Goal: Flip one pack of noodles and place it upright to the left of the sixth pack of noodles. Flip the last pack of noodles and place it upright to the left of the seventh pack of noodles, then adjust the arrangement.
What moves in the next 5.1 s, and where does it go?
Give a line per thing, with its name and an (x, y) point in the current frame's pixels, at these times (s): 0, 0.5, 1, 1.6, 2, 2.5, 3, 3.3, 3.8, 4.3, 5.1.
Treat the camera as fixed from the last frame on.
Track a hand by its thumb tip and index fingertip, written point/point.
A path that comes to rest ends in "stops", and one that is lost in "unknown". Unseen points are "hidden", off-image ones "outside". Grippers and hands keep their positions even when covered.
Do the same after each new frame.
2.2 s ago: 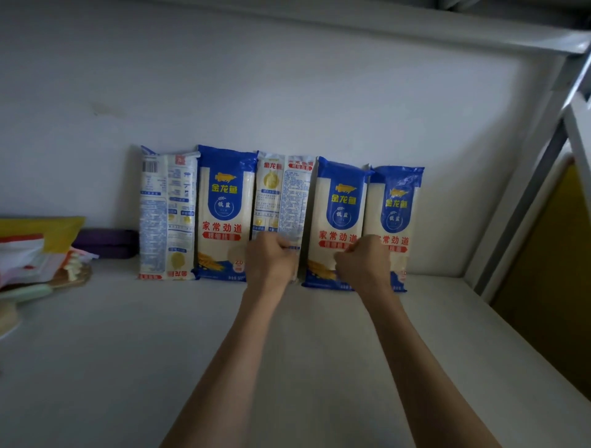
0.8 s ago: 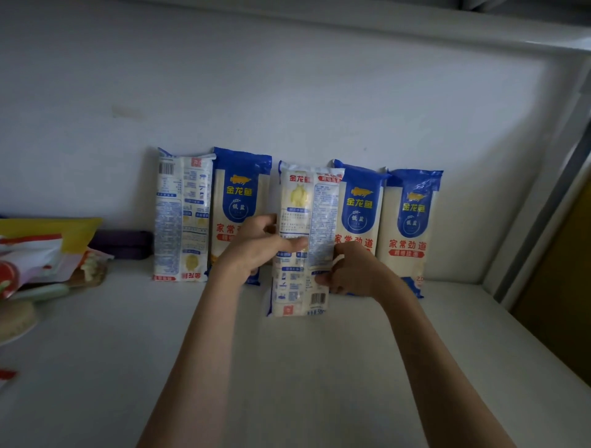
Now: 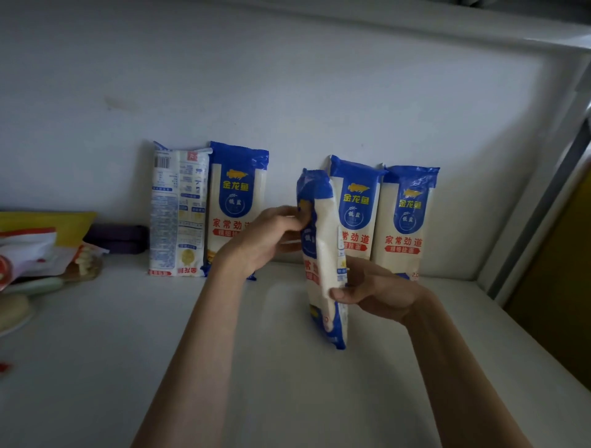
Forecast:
blue and white noodle pack: (323, 255) (331, 244) (316, 234) (296, 229) (295, 219) (294, 220) (295, 217) stops
left hand: (312, 216)/(318, 221) (346, 212)/(323, 211) (313, 257)/(304, 231) (295, 276)/(283, 249) (287, 263)/(276, 241) (286, 264)/(263, 252) (286, 258)/(268, 254) (282, 258)/(268, 255) (281, 258)/(266, 254) (282, 257)/(267, 252) (190, 233)/(185, 229)
right hand: (331, 299)/(313, 267) (340, 291)/(331, 270) (324, 272)/(323, 260) (309, 269)/(315, 249) (301, 271)/(311, 247) (303, 276)/(319, 267) (304, 273)/(321, 268) (318, 261)/(354, 258) (317, 275)/(364, 247) (314, 269)/(363, 245) (317, 274)/(334, 250)

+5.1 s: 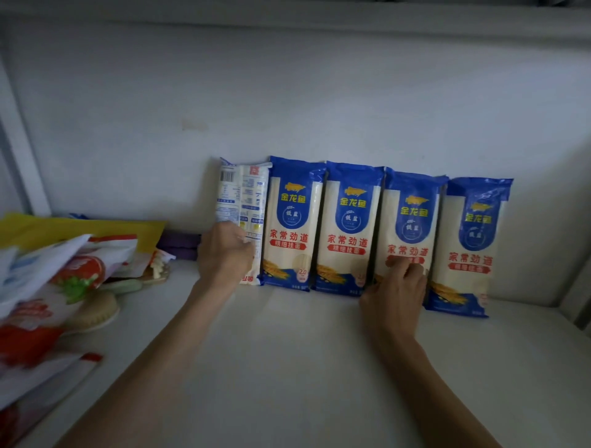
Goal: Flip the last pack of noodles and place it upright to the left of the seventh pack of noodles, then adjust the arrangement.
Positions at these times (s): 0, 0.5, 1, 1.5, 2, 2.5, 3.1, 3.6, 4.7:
blue and white noodle pack: (241, 221) (238, 220) (230, 241) (245, 219) (275, 225) (249, 247) (255, 253) (253, 218) (263, 236)
left hand: (251, 243)/(246, 239) (234, 232)/(222, 229) (231, 242)/(230, 237) (242, 230)/(250, 223) (269, 225)/(267, 217) (259, 217)/(256, 218) (268, 216)/(265, 213) (231, 196)/(238, 190) (277, 255)/(270, 235)
right hand: (374, 289)/(393, 265) (252, 264)/(252, 255) (241, 267)/(241, 256) (257, 261)/(253, 254) (275, 262)/(278, 258) (266, 290)/(274, 285) (258, 288)/(259, 271) (302, 244)/(306, 235) (269, 196)/(308, 161)

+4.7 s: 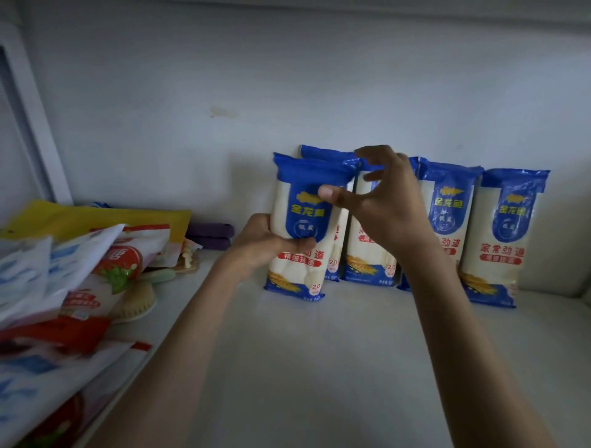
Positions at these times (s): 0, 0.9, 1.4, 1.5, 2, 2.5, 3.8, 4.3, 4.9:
blue and white noodle pack: (306, 227) (282, 220) (264, 213) (264, 213) (258, 208) (267, 207) stops
blue and white noodle pack: (340, 222) (340, 222) (340, 222) (340, 222) (316, 212) (321, 212) stops
left hand: (321, 246)/(307, 226) (270, 260)/(266, 237) (252, 256)/(239, 236) (252, 272)/(239, 249) (256, 258)/(231, 240) (261, 256)/(243, 231) (263, 258)/(261, 247) (297, 252)/(268, 243) (297, 250)/(273, 247)
right hand: (320, 187)/(356, 151) (282, 265)/(291, 252) (272, 256)/(274, 249) (273, 256)/(273, 248) (297, 258)/(305, 256) (318, 267)/(326, 260) (327, 267)/(329, 259) (335, 252)/(349, 253) (367, 265)/(382, 260)

